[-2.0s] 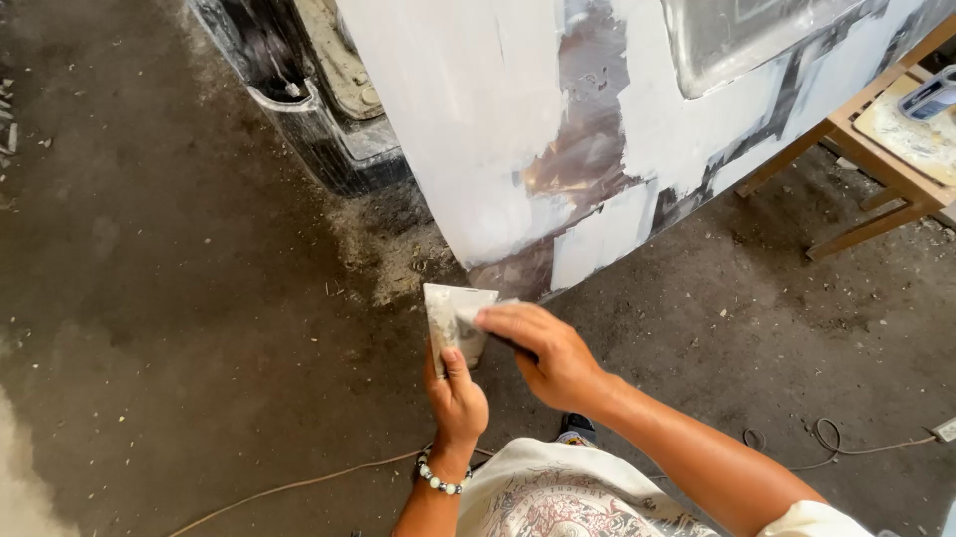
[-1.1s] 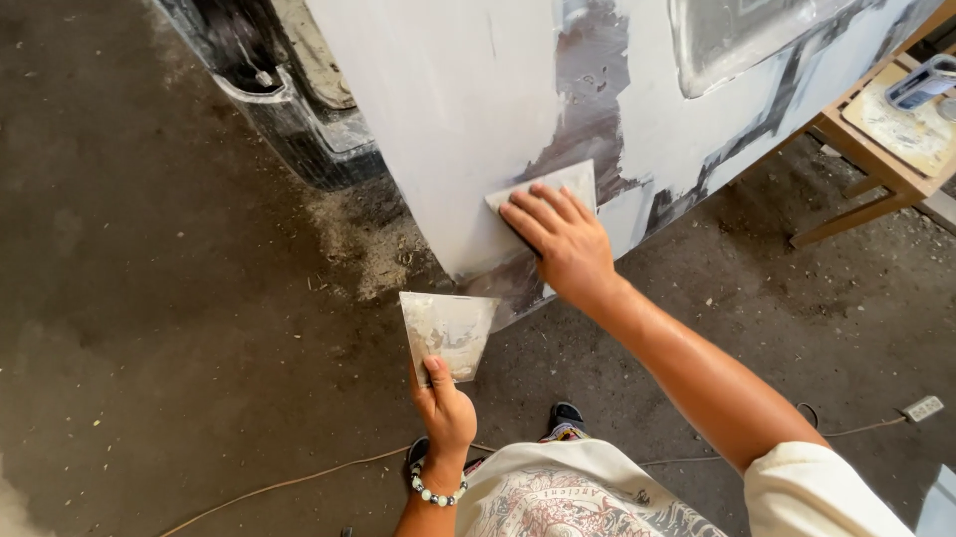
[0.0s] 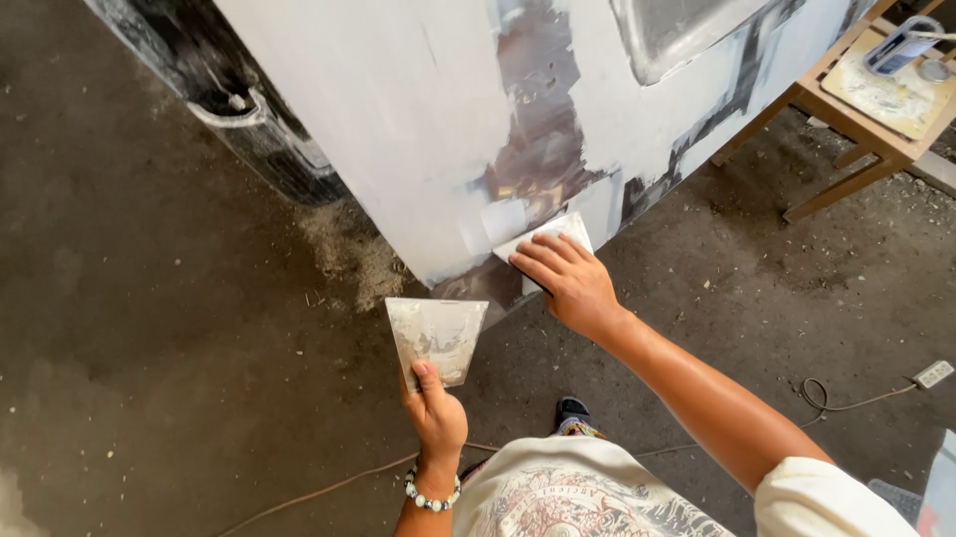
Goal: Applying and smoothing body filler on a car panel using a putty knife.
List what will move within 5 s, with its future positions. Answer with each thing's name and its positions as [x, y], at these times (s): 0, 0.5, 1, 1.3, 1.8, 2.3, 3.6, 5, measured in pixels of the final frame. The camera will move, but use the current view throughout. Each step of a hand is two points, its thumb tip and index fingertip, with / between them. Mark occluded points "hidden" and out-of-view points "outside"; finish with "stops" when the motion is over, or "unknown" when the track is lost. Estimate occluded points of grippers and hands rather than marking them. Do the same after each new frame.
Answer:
wide metal putty blade smeared with filler: [435, 339] [433, 343] [429, 344] [426, 347] [428, 346] [431, 344] [426, 344] [469, 325]
metal putty knife with black grip: [547, 242] [560, 233] [555, 209] [561, 223] [544, 243] [518, 163] [506, 245] [597, 349]
left hand: [421, 365]/[431, 346] [419, 368]/[424, 343] [413, 369]/[423, 345] [413, 373]/[427, 354] [414, 370]/[422, 346] [419, 369]/[435, 360] [412, 370]/[420, 347] [438, 342]/[460, 335]
right hand: [549, 279]/[515, 246] [561, 276]/[528, 244] [556, 248]/[521, 219] [570, 266]/[528, 236] [552, 278]/[516, 248] [514, 201]/[479, 173] [504, 281]/[477, 250] [609, 339]/[591, 320]

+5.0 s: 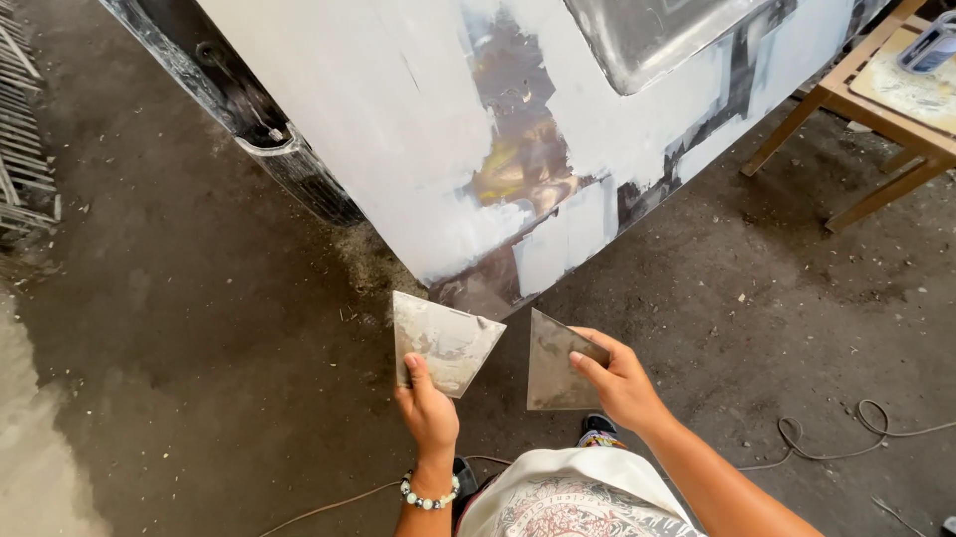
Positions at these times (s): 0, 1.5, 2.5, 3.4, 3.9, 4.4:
wide metal putty blade smeared with filler: [442, 343] [473, 374] [489, 345] [467, 324] [468, 314] [470, 313]
metal putty knife with black grip: [563, 365] [564, 314] [551, 348] [486, 68] [503, 150] [477, 81]
left hand: [411, 358]/[435, 353] [430, 379]/[449, 353] [484, 368]/[496, 341] [439, 340]/[462, 348] [440, 328]/[460, 344] [441, 328]/[462, 344]
right hand: [573, 356]/[559, 338] [580, 321]/[566, 294] [557, 347]/[544, 327] [519, 90]/[486, 54] [519, 193]/[483, 142] [510, 115]/[478, 62]

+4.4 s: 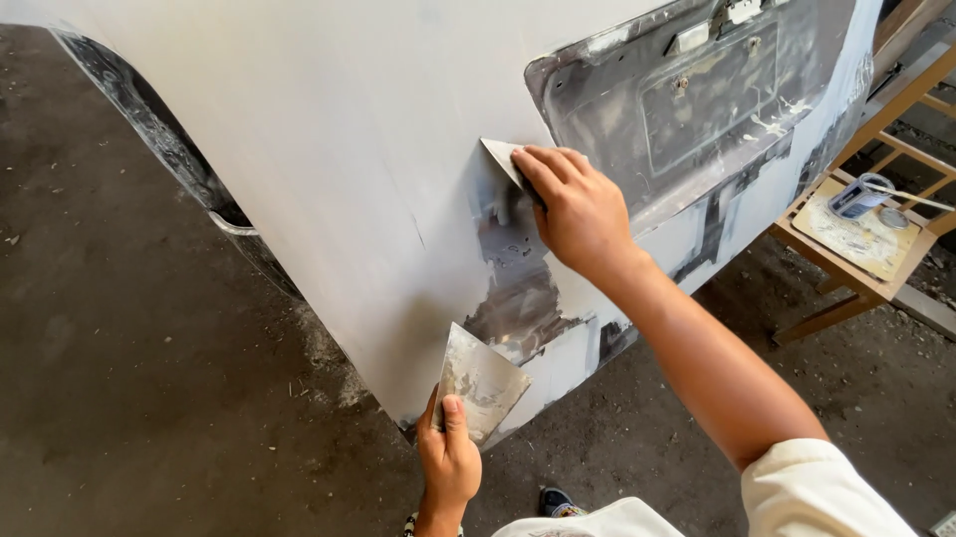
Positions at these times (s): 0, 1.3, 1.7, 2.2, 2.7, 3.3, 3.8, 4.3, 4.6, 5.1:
wide metal putty blade smeared with filler: [478, 382] [472, 379] [471, 381] [472, 378] [461, 366] [456, 366] [448, 366] [453, 359] [433, 352] [488, 353]
metal putty knife with black grip: [512, 166] [513, 215] [537, 217] [532, 163] [539, 315] [605, 187] [531, 218] [537, 297] [555, 358] [520, 298]
left hand: [448, 396]/[467, 413] [441, 393]/[458, 407] [441, 393]/[460, 402] [439, 393]/[455, 414] [416, 369]/[436, 348] [412, 372]/[431, 348] [404, 376]/[421, 349] [406, 366]/[424, 339] [390, 369]/[406, 343] [493, 373]/[486, 347]
right hand: [539, 198]/[517, 150] [544, 247]/[518, 205] [553, 249]/[528, 205] [560, 185]/[533, 150] [557, 334]/[528, 304] [611, 203]/[598, 167] [558, 238]/[537, 210] [552, 307]/[522, 282] [571, 369]/[538, 343] [546, 302]/[514, 268]

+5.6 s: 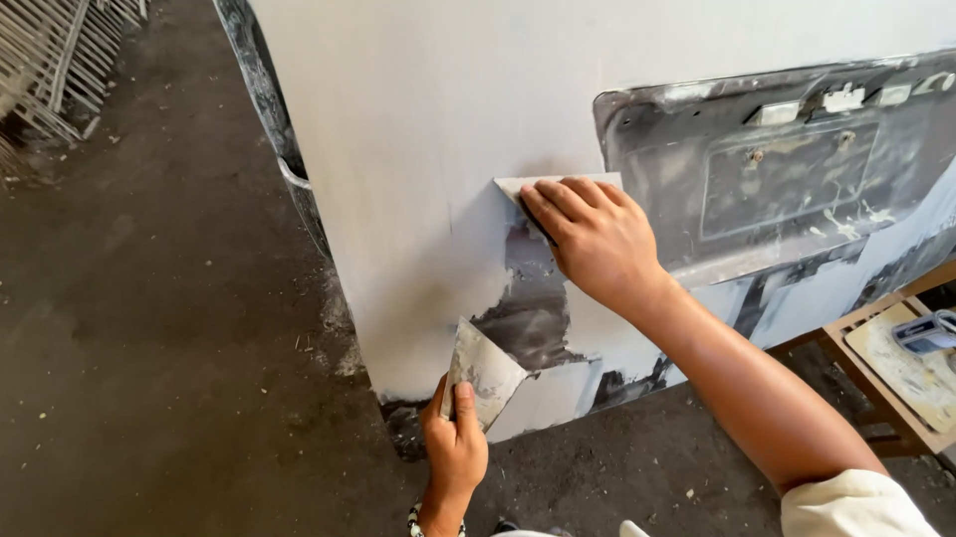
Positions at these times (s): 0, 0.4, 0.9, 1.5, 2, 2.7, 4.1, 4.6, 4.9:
wide metal putty blade smeared with filler: [484, 373] [483, 370] [478, 368] [479, 361] [480, 362] [484, 361] [482, 373] [516, 382] [614, 407]
metal putty knife with black grip: [553, 197] [551, 228] [567, 192] [552, 186] [570, 194] [564, 188] [560, 330] [602, 449] [724, 387]
left hand: [463, 384]/[474, 369] [463, 379]/[470, 361] [456, 378]/[466, 360] [456, 370]/[471, 367] [455, 370]/[471, 362] [458, 368]/[474, 365] [445, 366]/[468, 362] [472, 374]/[494, 362] [571, 387]/[589, 370]
right hand: [550, 224]/[526, 183] [550, 271]/[519, 223] [569, 226]/[541, 181] [557, 232]/[525, 184] [570, 235]/[545, 190] [572, 235]/[540, 184] [581, 360]/[565, 318] [610, 441]/[592, 427] [746, 393]/[731, 379]

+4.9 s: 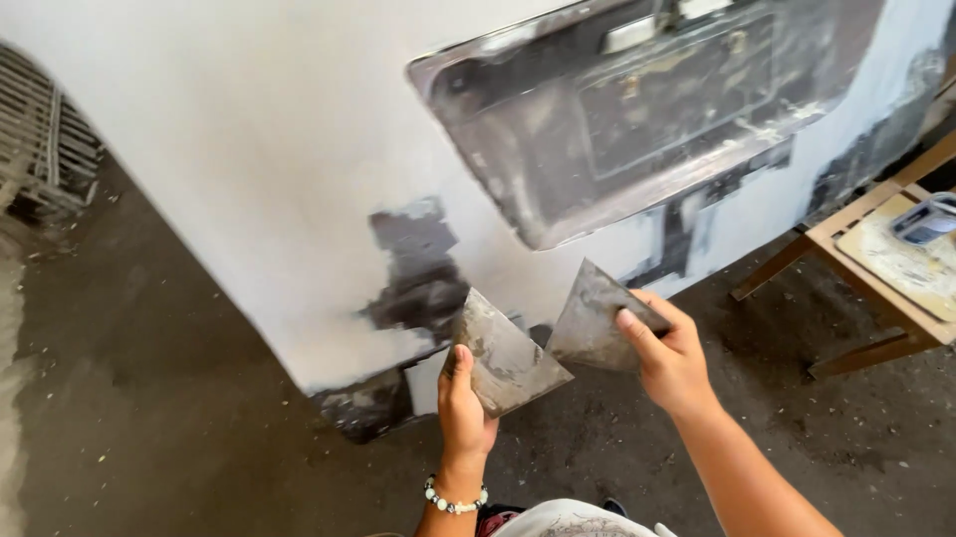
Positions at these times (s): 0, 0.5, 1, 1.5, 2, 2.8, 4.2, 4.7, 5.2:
wide metal putty blade smeared with filler: [505, 359] [711, 382] [905, 426] outside [936, 213] [919, 172] [857, 194] [914, 166] [902, 198]
metal putty knife with black grip: [600, 321] [791, 319] [945, 410] outside outside outside [880, 218] outside outside
left hand: [457, 348]/[480, 329] [675, 342]/[689, 349] [873, 378]/[894, 387] [945, 294]/[953, 307] [913, 196]/[920, 207] [924, 166]/[911, 174] [859, 189]/[844, 196] [930, 161]/[899, 166] [911, 195]/[886, 198]
right hand: [619, 323]/[608, 312] [837, 277]/[802, 288] outside/[916, 370] outside outside outside [883, 205]/[872, 214] outside outside

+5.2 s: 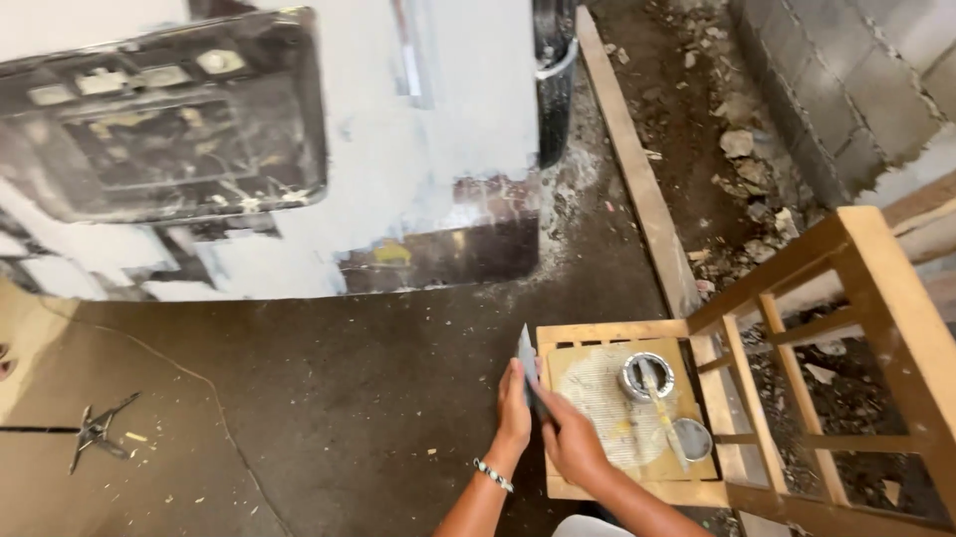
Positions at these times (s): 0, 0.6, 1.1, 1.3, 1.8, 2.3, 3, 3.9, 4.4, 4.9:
wide metal putty blade smeared with filler: [526, 362] [455, 439] [434, 496] [424, 510] [436, 509] [470, 441] [479, 389] [468, 361] [526, 353] [583, 348]
metal putty knife with black grip: [541, 404] [475, 486] [463, 528] [449, 533] outside [491, 457] [534, 405] [499, 359] [586, 333] [614, 346]
left hand: [512, 363]/[531, 354] [412, 434]/[459, 409] [385, 503]/[444, 464] [377, 520]/[435, 475] [398, 536]/[436, 470] [440, 465]/[470, 407] [425, 404]/[472, 355] [433, 376]/[471, 325] [491, 311]/[538, 315] [564, 306]/[613, 329]
right hand: [544, 427]/[529, 385] [504, 523]/[468, 487] outside/[454, 525] outside/[440, 527] outside/[454, 533] [508, 485]/[481, 452] [574, 424]/[533, 405] [529, 383]/[493, 349] [590, 358]/[559, 327] [629, 376]/[605, 337]

